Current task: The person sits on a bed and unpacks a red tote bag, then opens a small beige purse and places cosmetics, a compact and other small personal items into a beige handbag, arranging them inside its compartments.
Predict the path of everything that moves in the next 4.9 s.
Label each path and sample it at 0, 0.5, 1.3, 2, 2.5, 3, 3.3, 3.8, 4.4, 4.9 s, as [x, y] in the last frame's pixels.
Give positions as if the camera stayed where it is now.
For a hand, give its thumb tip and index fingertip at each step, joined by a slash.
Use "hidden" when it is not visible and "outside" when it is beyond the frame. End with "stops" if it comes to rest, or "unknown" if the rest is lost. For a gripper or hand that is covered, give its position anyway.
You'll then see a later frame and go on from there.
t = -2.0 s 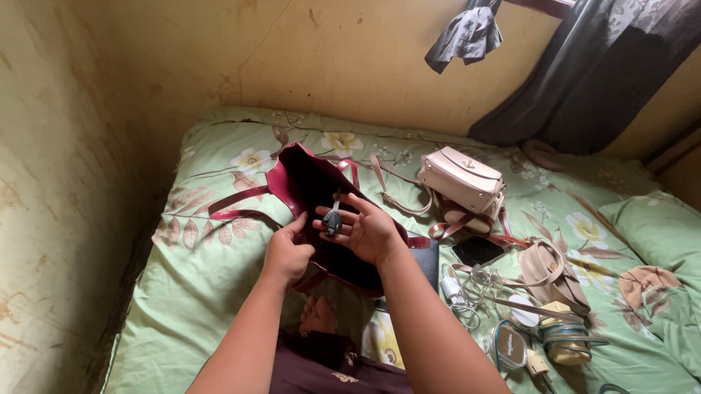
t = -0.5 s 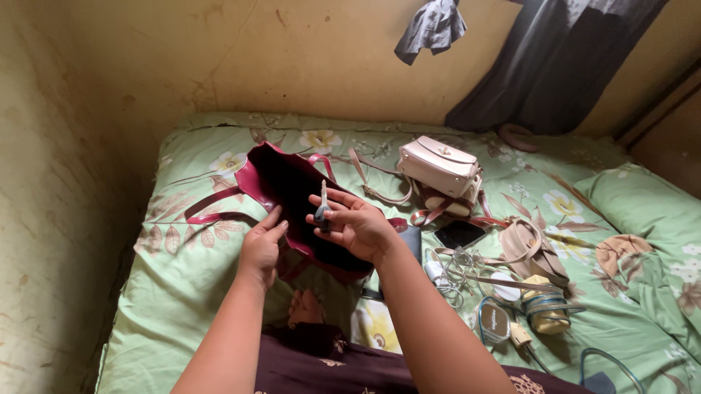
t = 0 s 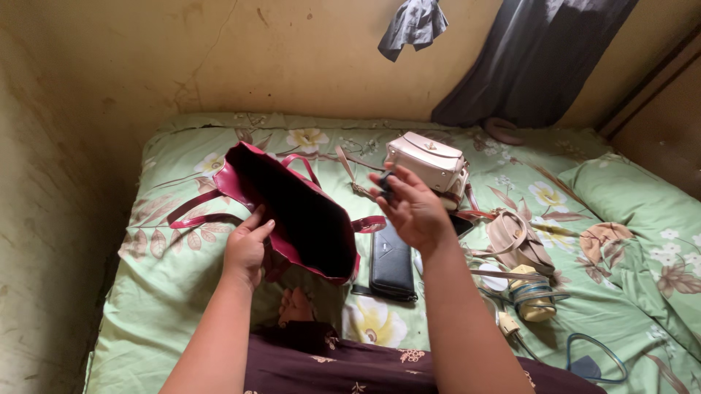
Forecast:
key with black head: [386, 184] [445, 222] hidden hidden hidden hidden hidden hidden hidden hidden
left hand: [272, 223]/[267, 205] [273, 223]/[268, 205] [277, 231]/[268, 206] [273, 232]/[242, 202] [283, 230]/[275, 216] [287, 231]/[283, 219] stops
right hand: [395, 176]/[388, 164] [455, 221]/[449, 209] [433, 273]/[430, 264] [358, 191]/[355, 188] [311, 213]/[304, 201] [311, 226]/[306, 214] [310, 228]/[304, 217] [307, 229]/[301, 218] [304, 232]/[299, 220] [277, 255]/[289, 218]

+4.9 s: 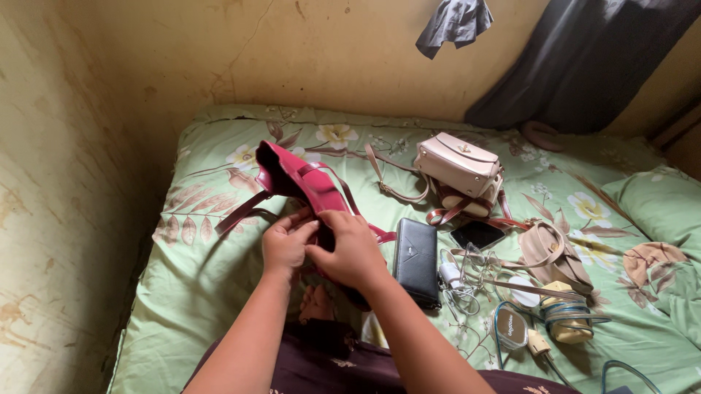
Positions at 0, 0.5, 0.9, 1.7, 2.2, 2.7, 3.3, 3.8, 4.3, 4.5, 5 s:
red leather tote bag: [313, 206] [314, 210] [318, 214] [340, 222] [342, 212] [346, 192] [324, 178] [312, 162] [308, 160] stops
left hand: [314, 220]/[312, 208] [305, 214]/[299, 200] [303, 202]/[295, 187] [241, 183]/[251, 180] [225, 212]/[233, 209] [257, 203]/[245, 199] [262, 197]/[263, 197] [258, 184]/[258, 183] [248, 173]/[246, 175] [252, 152]/[233, 143] [338, 180]/[333, 150]
right hand: [308, 249]/[321, 212] [311, 305]/[345, 218] [344, 276]/[367, 228] [383, 268]/[389, 250] [408, 241]/[403, 233] [411, 209]/[406, 205] [396, 198]/[397, 199] [375, 192]/[380, 185] [423, 188]/[422, 194] [441, 176]/[440, 197] [466, 161]/[451, 185]

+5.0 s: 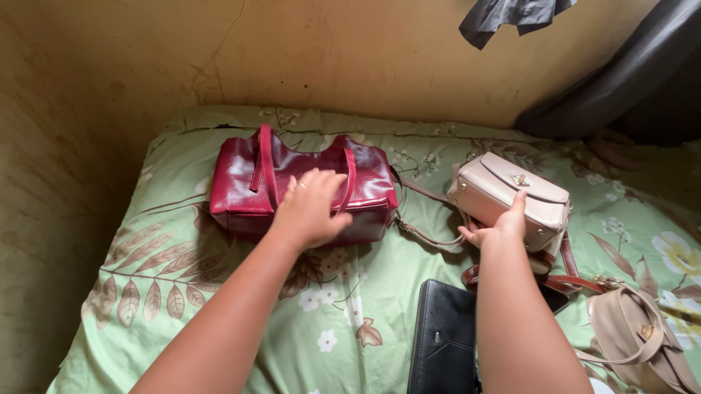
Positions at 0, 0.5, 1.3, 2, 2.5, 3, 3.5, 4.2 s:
pale pink boxy handbag: [512, 199] [491, 192] [410, 176] [420, 177] stops
taupe flap purse with gold clasp: [637, 339] [637, 339] [637, 339] [637, 339] [637, 339] [625, 325] [626, 320] outside
left hand: [347, 219]/[341, 175] [315, 224]/[326, 221] [312, 224]/[317, 225] [308, 231]/[317, 202] [362, 240]/[371, 192] [375, 236]/[380, 191] [373, 237]/[377, 196] [357, 262]/[357, 228]
right hand: [526, 188]/[498, 213] [497, 197]/[489, 206] [430, 187]/[420, 201] [501, 233]/[494, 242] [643, 312]/[661, 328] [650, 345]/[644, 361] [636, 331]/[627, 339] [683, 285]/outside

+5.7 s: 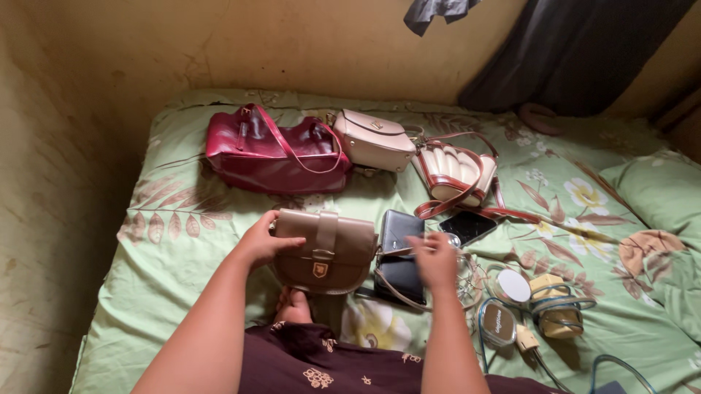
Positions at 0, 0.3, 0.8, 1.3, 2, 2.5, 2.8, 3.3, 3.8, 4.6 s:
taupe flap purse with gold clasp: [323, 252] [327, 249] [327, 249] [325, 248] [309, 240] [310, 240] [310, 240] [311, 239] [321, 243] [321, 237]
long black wallet: [400, 255] [400, 255] [400, 255] [400, 255] [400, 255] [403, 248] [426, 259] [435, 261] [420, 261] [420, 261]
left hand: [302, 242]/[289, 216] [305, 239]/[290, 216] [305, 239]/[290, 217] [304, 238]/[291, 216] [287, 228]/[273, 209] [288, 229]/[273, 209] [288, 230]/[273, 209] [289, 229]/[273, 209] [302, 233]/[282, 210] [302, 257]/[287, 207]
right hand: [410, 242]/[427, 238] [475, 279]/[483, 281] [492, 294]/[496, 295] [478, 257]/[486, 254] [365, 242]/[361, 231] [376, 253]/[377, 238] [405, 256]/[401, 244] [406, 254]/[408, 241] [355, 241]/[375, 217] [313, 279]/[332, 231]

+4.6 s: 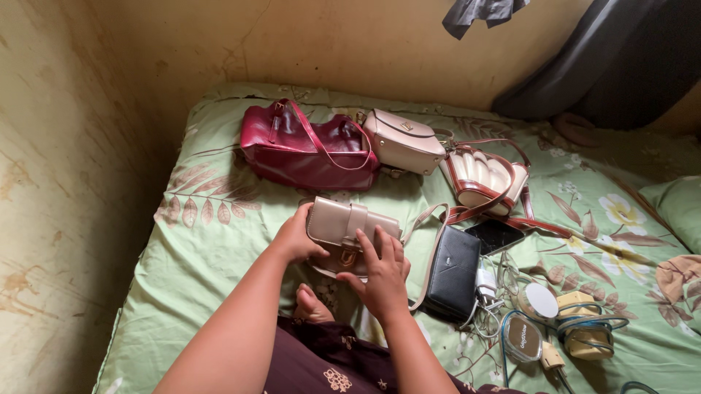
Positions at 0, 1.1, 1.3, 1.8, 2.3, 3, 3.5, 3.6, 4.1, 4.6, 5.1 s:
taupe flap purse with gold clasp: [350, 238] [349, 237] [349, 237] [351, 237] [350, 240] [346, 243] [360, 255] [364, 261] [365, 267] [360, 269] [355, 269]
small pink spray bottle: hidden hidden hidden hidden hidden hidden hidden hidden [369, 267] [369, 267] [354, 267]
left hand: [327, 255]/[315, 205] [329, 252]/[316, 208] [329, 253]/[317, 209] [328, 251]/[317, 205] [321, 224]/[314, 209] [322, 203]/[320, 219] [339, 230]/[338, 213] [341, 235]/[337, 207] [340, 248]/[350, 224] [314, 258]/[350, 252] [314, 255]/[346, 241]
right hand: [338, 278]/[360, 231] [342, 259]/[358, 228] [344, 257]/[358, 228] [358, 251]/[365, 237] [374, 247]/[378, 236] [384, 213]/[401, 196] [375, 219]/[382, 199] [380, 225]/[383, 212] [398, 250]/[388, 250] [393, 257]/[390, 255] [378, 265]/[370, 260]

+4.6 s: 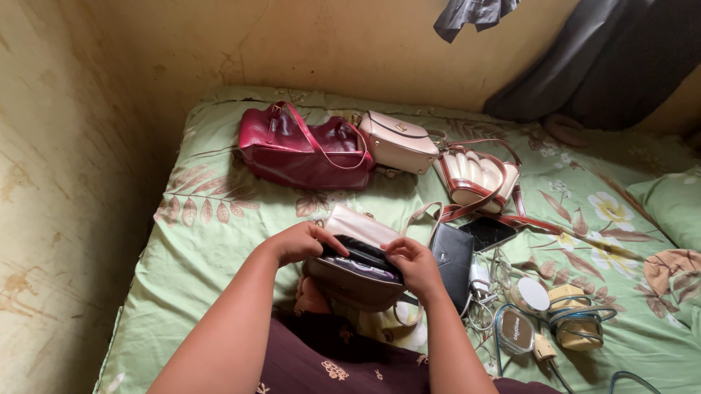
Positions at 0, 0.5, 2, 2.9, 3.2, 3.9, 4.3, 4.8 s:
small pink spray bottle: [363, 268] [352, 264] [351, 264] [475, 239] [483, 254] [480, 261] [481, 272] [481, 272]
left hand: [313, 256]/[347, 251] [312, 253]/[344, 240] [328, 260]/[345, 231] [318, 258]/[343, 230] [319, 258]/[343, 230] [319, 258]/[343, 230] [321, 261]/[344, 230] [319, 269]/[346, 229]
right hand: [389, 255]/[386, 253] [375, 262]/[367, 258] [363, 282]/[365, 262] [470, 249]/[472, 243] [479, 278]/[492, 266] [470, 278]/[498, 270] [411, 243]/[411, 234] [356, 288]/[355, 258]

